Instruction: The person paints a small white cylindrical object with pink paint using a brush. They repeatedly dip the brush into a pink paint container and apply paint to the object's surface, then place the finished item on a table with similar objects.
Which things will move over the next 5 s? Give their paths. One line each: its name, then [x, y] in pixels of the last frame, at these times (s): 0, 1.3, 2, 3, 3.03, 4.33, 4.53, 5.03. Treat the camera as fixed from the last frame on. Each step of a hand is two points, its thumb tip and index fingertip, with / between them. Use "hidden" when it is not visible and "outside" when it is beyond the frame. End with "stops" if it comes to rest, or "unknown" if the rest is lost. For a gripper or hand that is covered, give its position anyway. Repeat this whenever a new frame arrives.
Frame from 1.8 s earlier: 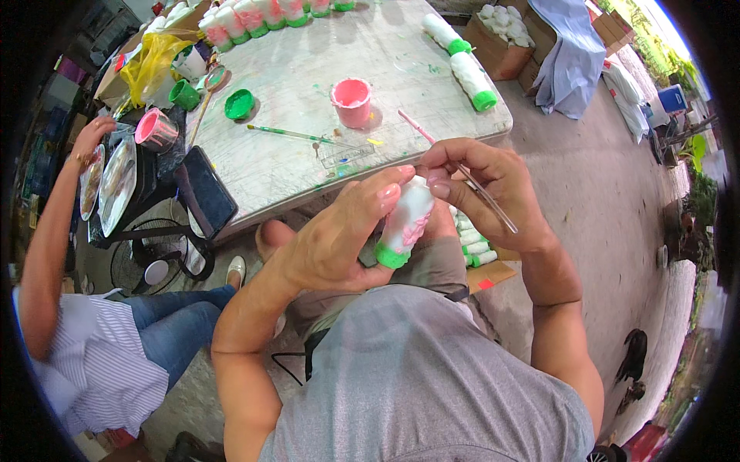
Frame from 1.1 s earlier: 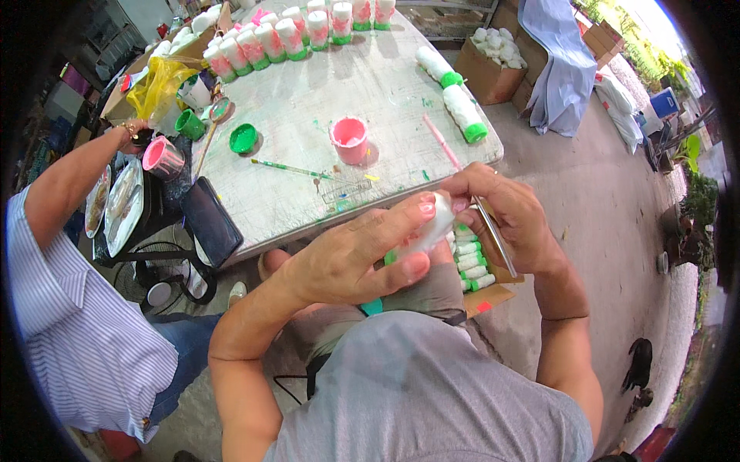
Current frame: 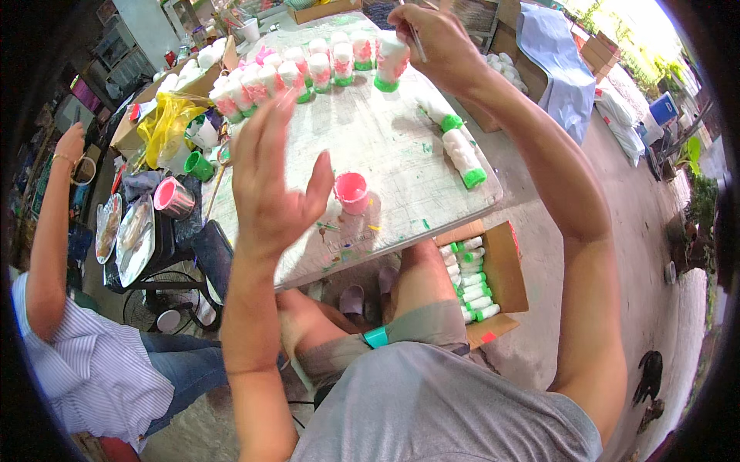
white candle with green base and pink flower: [391, 61] [368, 56] [384, 53] stops
white candle with green base: [464, 158] [464, 158] [464, 158] [432, 244] [431, 244] [377, 297] [364, 280] [344, 258]
pink-tipped paintbrush with clear handle: [413, 31] [375, 28] [412, 14] [454, 238] [454, 241] [401, 251] [431, 215] [397, 148]
left hand: [322, 154]/[294, 94] [360, 259]/[312, 176] [356, 262]/[308, 181] [426, 299]/[380, 216] [426, 300]/[382, 219] [376, 336]/[342, 256] [367, 318]/[313, 242] [348, 302]/[284, 216]
right hand: [411, 33]/[402, 20] [368, 39]/[368, 30] [408, 42]/[413, 33] [462, 258]/[427, 203] [460, 261]/[426, 205] [389, 342]/[368, 262] [431, 280]/[422, 215] [372, 159]/[382, 157]

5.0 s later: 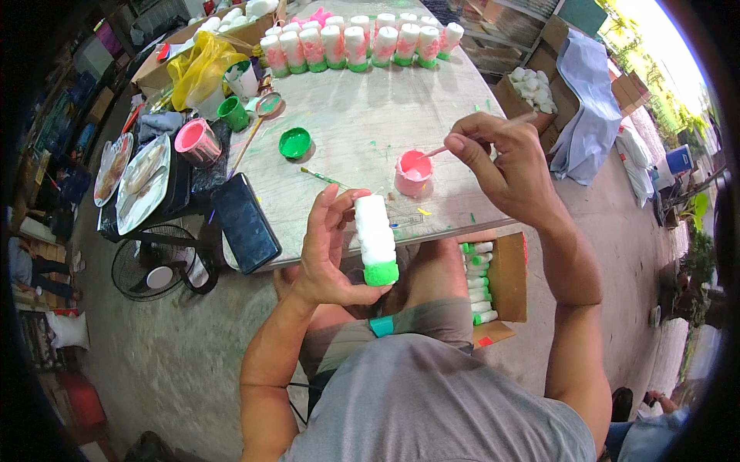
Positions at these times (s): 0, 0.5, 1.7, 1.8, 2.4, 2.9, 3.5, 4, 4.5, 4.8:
white candle with green base: [376, 239] [376, 239] [378, 236] [379, 235] [386, 246] [400, 274] [410, 286] [411, 288] stops
pink-tipped paintbrush with clear handle: [474, 137] [463, 126] [481, 167] [495, 160] [493, 224] [486, 266] [487, 266] [501, 259] [497, 265] [491, 283]
left hand: [382, 286]/[335, 182] [385, 283]/[340, 187] [389, 277]/[344, 192] [388, 276]/[345, 192] [396, 286]/[347, 203] [406, 304]/[370, 235] [416, 315]/[389, 245] [414, 321]/[390, 248] stops
right hand: [450, 142]/[454, 143] [438, 139]/[450, 143] [477, 170]/[478, 162] [490, 160]/[489, 156] [510, 225]/[502, 217] [471, 267]/[475, 259] [484, 261]/[482, 260] [492, 254]/[491, 255] [487, 262]/[488, 262] [478, 280]/[481, 280]

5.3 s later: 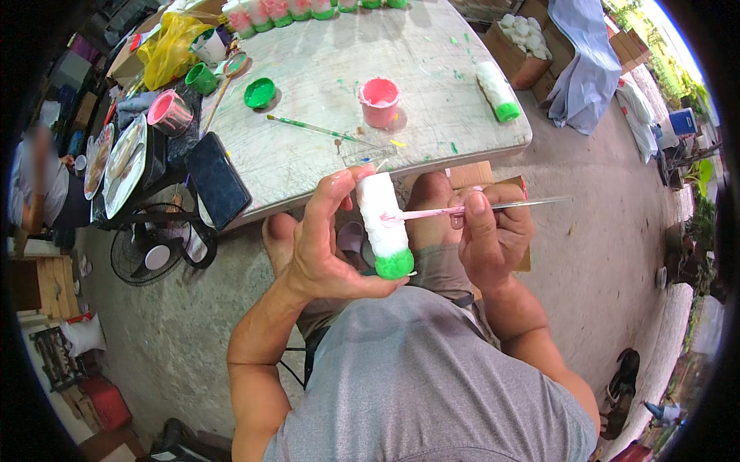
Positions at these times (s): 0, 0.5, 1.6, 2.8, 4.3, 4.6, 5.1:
white candle with green base: [384, 225] [383, 223] [378, 206] [373, 206] [379, 206] stops
pink-tipped paintbrush with clear handle: [476, 208] [472, 209] [486, 202] [462, 250] [473, 214] [474, 216] [477, 200]
left hand: [400, 274]/[348, 170] [399, 274]/[346, 166] [398, 258]/[338, 148] [396, 237]/[346, 154] [404, 238]/[345, 154] stops
right hand: [472, 203]/[474, 201] [474, 205]/[478, 203] [480, 201]/[484, 193] [435, 238]/[448, 233] [448, 209]/[456, 203] [447, 210]/[456, 204] [458, 198]/[465, 194]

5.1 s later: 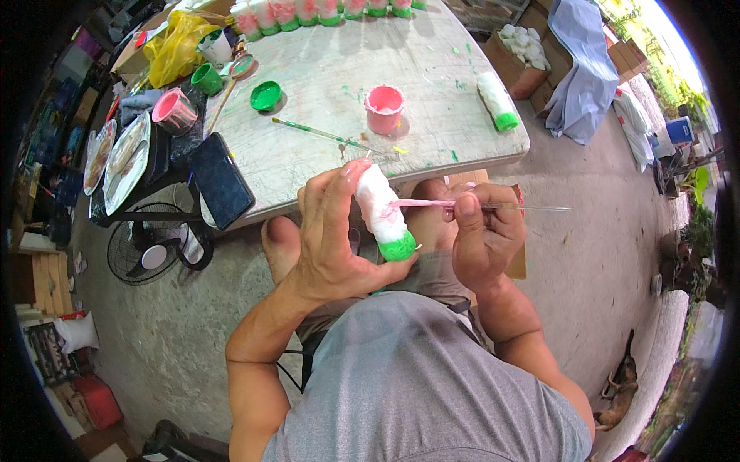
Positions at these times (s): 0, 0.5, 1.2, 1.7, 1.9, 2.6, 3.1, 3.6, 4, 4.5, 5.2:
pink-tipped paintbrush with clear handle: [478, 206] [481, 221] [462, 223] [472, 192] [483, 183] [473, 198] [481, 202] [487, 207] [483, 213] [459, 229] [461, 227]
left hand: [405, 245]/[357, 157] [404, 248]/[351, 154] [404, 257]/[366, 165] [405, 260]/[374, 170] [404, 261]/[377, 172] [400, 260]/[356, 159] [399, 253]/[373, 168] [399, 252]/[361, 169] [399, 249]/[372, 174] [398, 244]/[378, 175] [395, 243]/[378, 175]
right hand: [459, 203]/[466, 199] [469, 219]/[469, 214] [454, 220]/[461, 216] [464, 190]/[463, 186] [476, 177]/[471, 178] [477, 193]/[472, 192] [473, 197]/[475, 194] [473, 201]/[475, 198] [461, 207]/[467, 204] [454, 225]/[465, 224] [452, 223]/[468, 217]

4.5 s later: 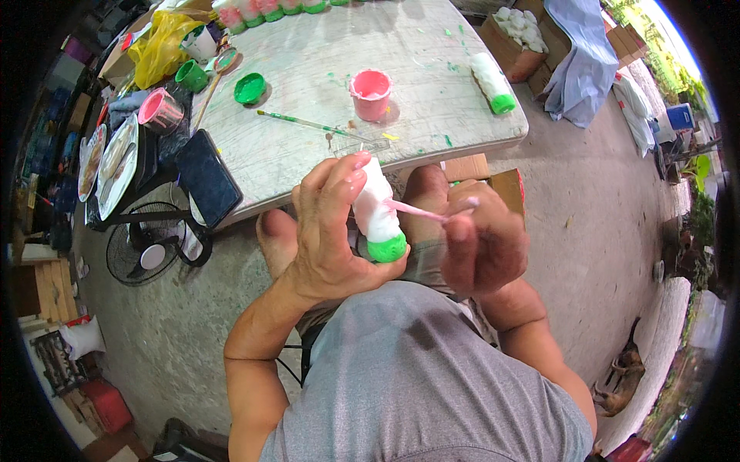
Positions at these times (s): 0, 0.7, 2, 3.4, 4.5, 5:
pink-tipped paintbrush with clear handle: [453, 221] [456, 217] [472, 194] [467, 177] [470, 185] [475, 190]
left hand: [391, 235]/[363, 164] [388, 234]/[363, 164] [398, 225]/[355, 157] [397, 244]/[335, 149] [398, 262]/[326, 146] [399, 279]/[325, 152]
right hand: [447, 216]/[459, 215] [446, 214]/[462, 206] [456, 185]/[460, 189] [474, 170]/[471, 169] [485, 181]/[482, 175] [488, 183]/[484, 181]

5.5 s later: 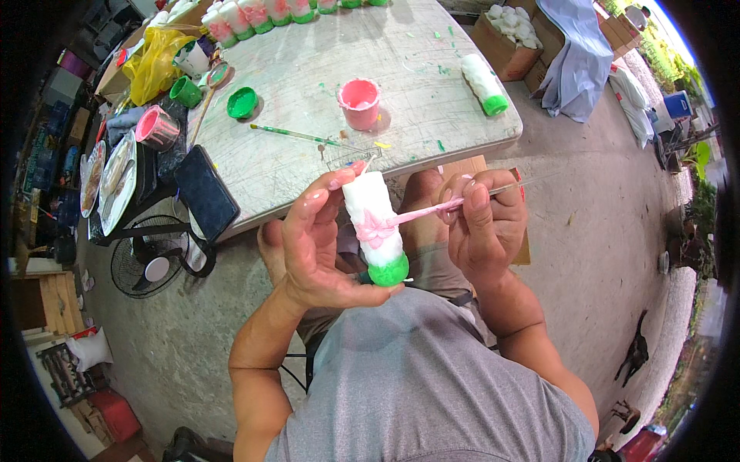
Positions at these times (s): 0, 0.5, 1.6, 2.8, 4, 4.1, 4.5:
white candle with green base: [376, 228] [376, 236] [384, 242] [379, 234] [380, 226] [379, 225] [372, 224]
pink-tipped paintbrush with clear handle: [462, 202] [471, 200] [473, 204] [478, 229] [486, 243] [480, 248] [479, 250]
left hand: [400, 285]/[324, 188] [390, 296]/[320, 179] [392, 300]/[358, 188] [393, 280]/[355, 175] [398, 253]/[345, 169] [396, 252]/[351, 171] [392, 251]/[349, 161]
right hand: [477, 192]/[470, 191] [494, 190]/[487, 188] [482, 194]/[472, 193] [467, 226]/[466, 224] [478, 241]/[478, 236] [472, 249]/[474, 238] [463, 252]/[471, 238]

